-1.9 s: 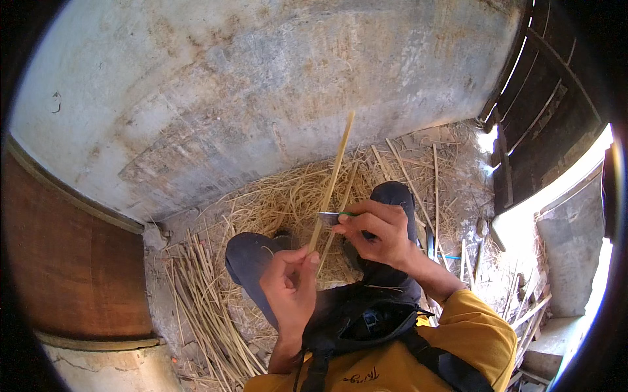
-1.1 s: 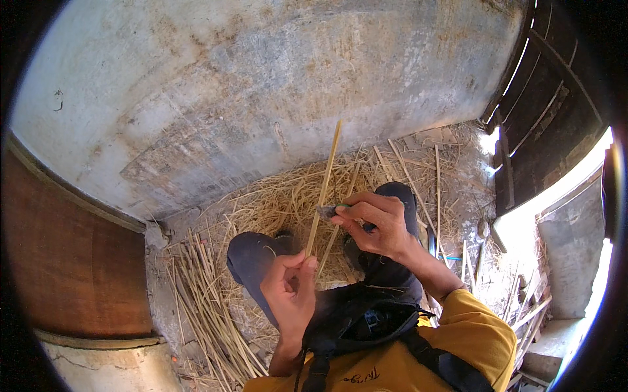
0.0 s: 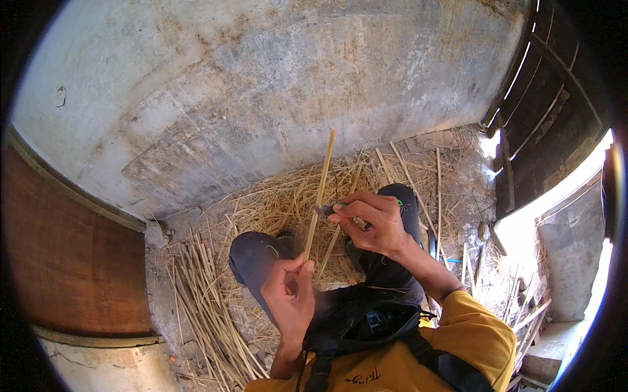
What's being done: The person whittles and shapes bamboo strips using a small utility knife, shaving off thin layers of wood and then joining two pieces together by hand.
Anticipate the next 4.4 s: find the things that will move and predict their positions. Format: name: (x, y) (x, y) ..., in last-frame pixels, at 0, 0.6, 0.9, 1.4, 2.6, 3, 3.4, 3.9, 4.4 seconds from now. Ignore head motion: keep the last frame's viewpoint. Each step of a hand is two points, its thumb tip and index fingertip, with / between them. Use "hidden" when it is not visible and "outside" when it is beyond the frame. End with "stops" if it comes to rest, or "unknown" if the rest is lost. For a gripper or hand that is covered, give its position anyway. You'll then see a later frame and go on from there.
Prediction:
thin bamboo strip: (319, 196) (313, 220) (311, 216) (326, 209) (335, 200) (334, 201) (332, 204) (326, 209) (321, 230)
green utility knife: (346, 208) (401, 142) (385, 169) (383, 173) (360, 216) (358, 218) (358, 218) (355, 209) (386, 156)
left hand: (307, 264)/(303, 261) (301, 282)/(294, 281) (299, 278)/(296, 276) (309, 271)/(315, 266) (321, 255)/(317, 249) (322, 257)/(320, 253) (320, 262)/(319, 258) (316, 266)/(314, 262) (305, 280)/(309, 275)
right hand: (335, 219)/(341, 214) (390, 136)/(396, 131) (373, 172)/(377, 144) (360, 178)/(351, 160) (345, 230)/(356, 216) (341, 232)/(351, 226) (340, 231)/(350, 226) (340, 221)/(349, 218) (377, 156)/(370, 142)

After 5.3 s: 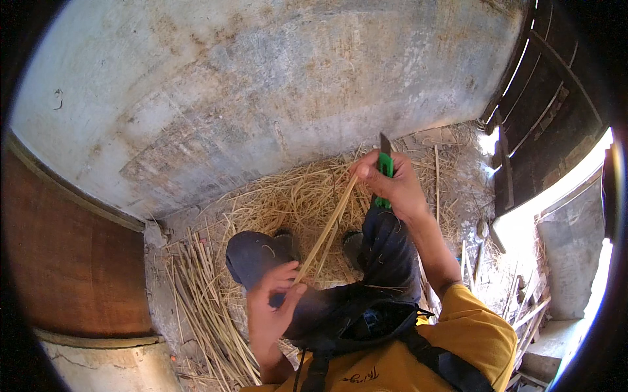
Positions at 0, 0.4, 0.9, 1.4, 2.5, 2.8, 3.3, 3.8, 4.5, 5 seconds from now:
thin bamboo strip: (328, 228) (273, 189) (237, 189) (303, 142) (330, 137) (332, 140) (334, 143) (337, 146) (320, 154) (324, 157)
green utility knife: (385, 171) (400, 177) (371, 236) (379, 206) (371, 199) (366, 211) (355, 222) (359, 216) (349, 225) (354, 221)
left hand: (303, 285)/(293, 265) (241, 271)/(216, 236) (293, 219)/(290, 197) (329, 239)/(342, 225) (329, 234)/(334, 221) (320, 236)/(332, 230) (322, 239)/(332, 237) (322, 242)/(332, 243) (315, 246)/(328, 250) (317, 249)/(326, 252)
right hand: (357, 170)/(353, 171) (386, 159)/(380, 154) (336, 240)/(340, 234) (345, 211)/(338, 186) (333, 210)/(331, 192) (344, 225)/(349, 191) (337, 237)/(339, 210) (340, 225)/(343, 205) (335, 239)/(338, 222) (337, 236)/(340, 226)

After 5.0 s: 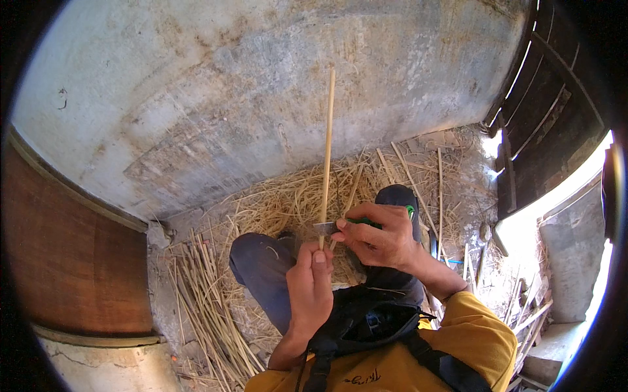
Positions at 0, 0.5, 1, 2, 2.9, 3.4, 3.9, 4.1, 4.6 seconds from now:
thin bamboo strip: (328, 160) (325, 165) (323, 172) (332, 185) (313, 181) (300, 179) (323, 177) stops
green utility knife: (357, 223) (356, 218) (353, 217) (366, 198) (364, 184) (378, 186) (362, 210) (350, 227) (347, 227)
left hand: (320, 251)/(329, 254) (318, 256)/(323, 256) (315, 262)/(321, 266) (319, 266)/(324, 265) (304, 253)/(319, 257) (292, 245)/(298, 245) (311, 253)/(324, 256) (311, 254)/(326, 258) (311, 255)/(329, 263)
right hand: (340, 238)/(343, 229) (335, 233)/(343, 226) (334, 227)/(342, 218) (335, 210)/(335, 205) (353, 194)/(351, 165) (369, 193)/(369, 177) (346, 217)/(353, 198) (336, 238)/(343, 219) (334, 238)/(338, 222)

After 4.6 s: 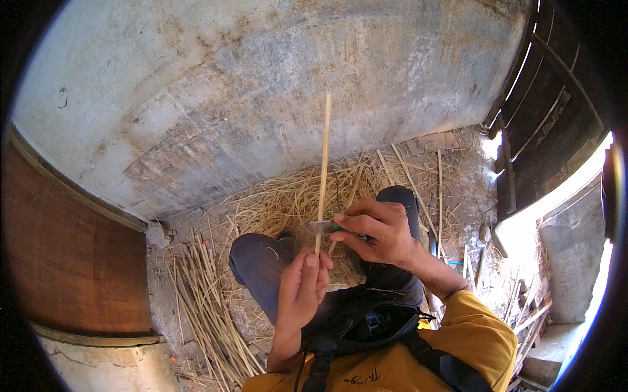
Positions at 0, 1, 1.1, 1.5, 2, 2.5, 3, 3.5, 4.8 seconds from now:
thin bamboo strip: (324, 174) (328, 186) (329, 188) (324, 195) (320, 219) (326, 220) (332, 220) (328, 221) (333, 189)
green utility knife: (347, 227) (350, 216) (351, 216) (348, 210) (363, 171) (373, 170) (387, 162) (389, 165) (357, 214)
left hand: (311, 255)/(329, 264) (317, 267)/(324, 272) (317, 269)/(323, 273) (314, 273)/(320, 277) (312, 285)/(316, 290) (313, 287)/(314, 288) (300, 280)/(296, 275) (312, 256)/(300, 242) (317, 246)/(317, 243)
right hand: (334, 238)/(338, 222) (337, 229)/(341, 215) (337, 229)/(343, 214) (336, 221)/(342, 209) (350, 166)/(359, 162) (357, 158)/(347, 153) (365, 156)/(361, 157) (366, 165)/(364, 166) (338, 229)/(340, 216)

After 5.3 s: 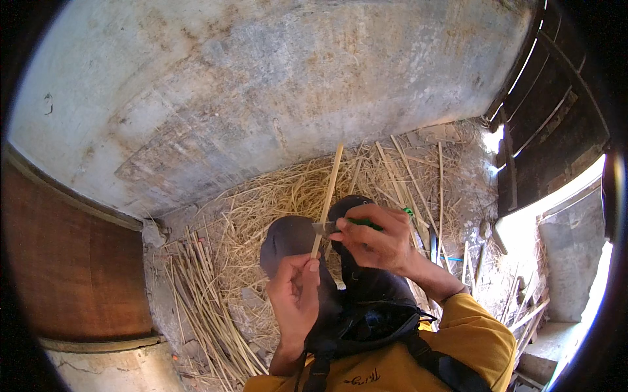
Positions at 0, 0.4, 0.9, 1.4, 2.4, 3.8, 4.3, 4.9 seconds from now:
thin bamboo strip: (328, 201) (324, 220) (323, 219) (324, 224) (319, 221) (325, 201) (324, 194) (347, 202)
green utility knife: (359, 223) (369, 193) (362, 199) (358, 195) (363, 203) (346, 236) (345, 239) (367, 218)
left hand: (315, 264)/(315, 262) (313, 274)/(311, 270) (310, 272)/(310, 270) (314, 279)/(313, 281) (304, 275)/(315, 272) (314, 266)/(314, 260) (316, 265)/(310, 259) (323, 266)/(322, 254)
right hand: (341, 233)/(344, 224) (350, 194)/(358, 187) (342, 203)/(354, 193) (357, 183)/(363, 180) (344, 213)/(349, 191) (339, 253)/(340, 240) (337, 256)/(340, 243) (345, 226)/(357, 200)

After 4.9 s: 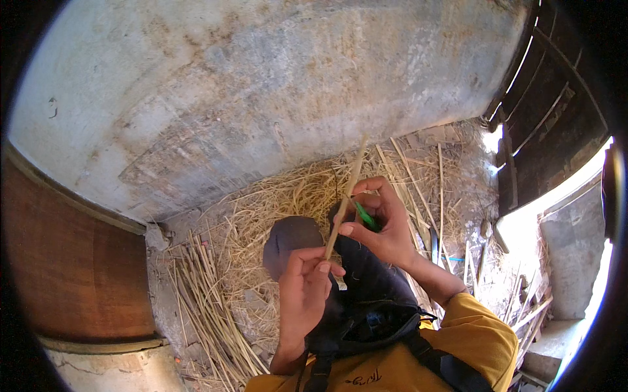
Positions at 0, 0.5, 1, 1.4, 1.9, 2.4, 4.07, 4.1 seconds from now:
thin bamboo strip: (345, 201) (360, 189) (351, 164) (344, 167) (340, 172) (346, 195) (334, 172) (334, 172)
green utility knife: (365, 216) (389, 176) (350, 246) (349, 241) (349, 234) (380, 180) (345, 241) (345, 241)
left hand: (323, 263)/(322, 252) (324, 277)/(322, 268) (320, 266)/(318, 263) (316, 268)/(317, 266) (316, 271)/(315, 270) (319, 285)/(316, 284) (319, 263)/(317, 264) (319, 264)/(317, 264)
right hand: (343, 224)/(355, 198) (363, 177)/(374, 150) (336, 257)/(345, 237) (334, 253)/(344, 236) (336, 244)/(345, 228) (360, 184)/(370, 178) (328, 252)/(336, 231) (328, 252)/(336, 231)

